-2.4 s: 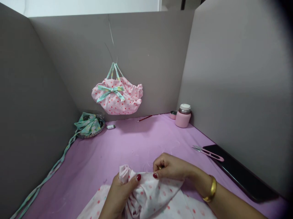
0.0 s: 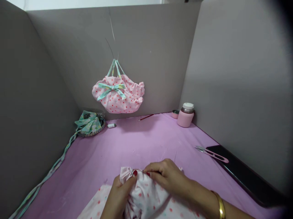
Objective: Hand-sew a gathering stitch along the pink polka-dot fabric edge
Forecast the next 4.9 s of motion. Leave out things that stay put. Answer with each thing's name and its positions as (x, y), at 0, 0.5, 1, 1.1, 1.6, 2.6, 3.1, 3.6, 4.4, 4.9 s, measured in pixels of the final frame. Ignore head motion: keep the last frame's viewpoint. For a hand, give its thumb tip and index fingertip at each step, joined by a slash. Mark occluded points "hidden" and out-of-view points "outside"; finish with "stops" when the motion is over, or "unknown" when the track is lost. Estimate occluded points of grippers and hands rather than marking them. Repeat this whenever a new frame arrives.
left hand: (140, 174)/(140, 176) (140, 174)/(142, 176) (138, 173)/(138, 177) (138, 174)/(139, 177) (137, 173)/(135, 178) (141, 177)/(138, 181) (138, 174)/(137, 176) (139, 177)/(139, 182) (139, 175)/(138, 179) (138, 175)/(137, 178)
right hand: (150, 174)/(141, 176) (149, 176)/(143, 177) (149, 176)/(143, 178) (151, 176)/(142, 178) (147, 177)/(143, 179) (145, 177)/(142, 178) (145, 176)/(143, 177) (148, 176)/(142, 178) (145, 177)/(138, 177) (145, 177)/(139, 178)

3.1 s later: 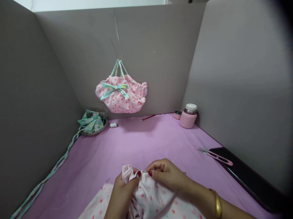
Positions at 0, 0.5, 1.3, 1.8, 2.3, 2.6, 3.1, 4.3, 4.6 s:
left hand: (141, 174)/(139, 176) (142, 177)/(142, 182) (141, 175)/(140, 178) (141, 175)/(139, 178) (143, 176)/(141, 180) (141, 173)/(140, 176) (140, 175)/(139, 179) stops

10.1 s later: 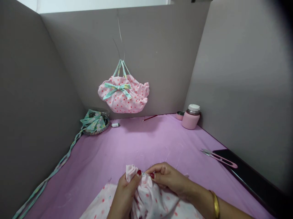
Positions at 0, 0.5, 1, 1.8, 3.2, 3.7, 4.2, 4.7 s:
pink polka-dot fabric: (150, 199) (149, 200) (149, 199) (150, 199) (149, 199) (149, 201) (149, 202) (152, 205)
left hand: (143, 173)/(141, 179) (144, 173)/(142, 179) (143, 172)/(141, 179) (142, 175)/(140, 182) (143, 173)/(142, 178) (145, 174)/(143, 180) (147, 175)/(144, 180) (148, 176)/(144, 181)

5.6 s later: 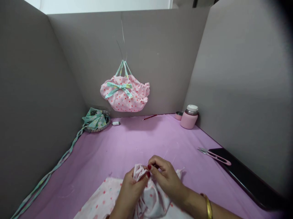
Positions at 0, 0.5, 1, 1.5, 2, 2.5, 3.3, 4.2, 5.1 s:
pink polka-dot fabric: (149, 200) (150, 199) (153, 201) (154, 198) (155, 198) (154, 197) (156, 195) (156, 195) (154, 190)
sewing needle with thread: (149, 170) (150, 167) (149, 171) (180, 134) (149, 172) (180, 133) (202, 130) (153, 160) hidden
left hand: (149, 173)/(146, 178) (150, 177)/(146, 182) (155, 184)/(150, 187) (149, 172)/(147, 178) (149, 173)/(144, 179) (148, 175)/(144, 181) (148, 173)/(145, 181) (150, 175)/(145, 179) (137, 161)/(135, 166)
right hand: (149, 165)/(150, 172) (149, 162)/(151, 168) (149, 166)/(152, 172) (182, 130)/(185, 132) (148, 175)/(147, 175) (180, 133)/(179, 135) (202, 127)/(200, 127) (154, 157)/(154, 160) (180, 170)/(184, 172)

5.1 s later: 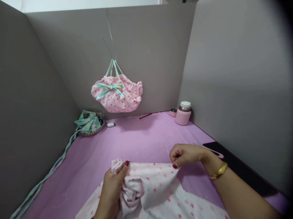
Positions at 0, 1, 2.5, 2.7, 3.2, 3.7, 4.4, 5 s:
pink polka-dot fabric: (148, 190) (145, 198) (143, 194) (144, 194) (144, 194) (144, 195) (143, 194) (143, 194)
sewing needle with thread: hidden (144, 175) (141, 168) (141, 168) (141, 168) (141, 169) (140, 169) (140, 167)
left hand: (130, 163)/(129, 168) (143, 173)/(140, 179) (137, 169)/(138, 173) (138, 170)/(138, 171) (138, 170)/(138, 171) (138, 171)/(134, 178) (135, 168)/(133, 175) (135, 167)/(132, 175)
right hand: (174, 168)/(178, 169) (143, 178)/(147, 180) (148, 171)/(141, 176) (148, 170)/(141, 175) (148, 171)/(139, 172) (147, 171)/(139, 175) (142, 172)/(135, 173) (144, 169)/(137, 169)

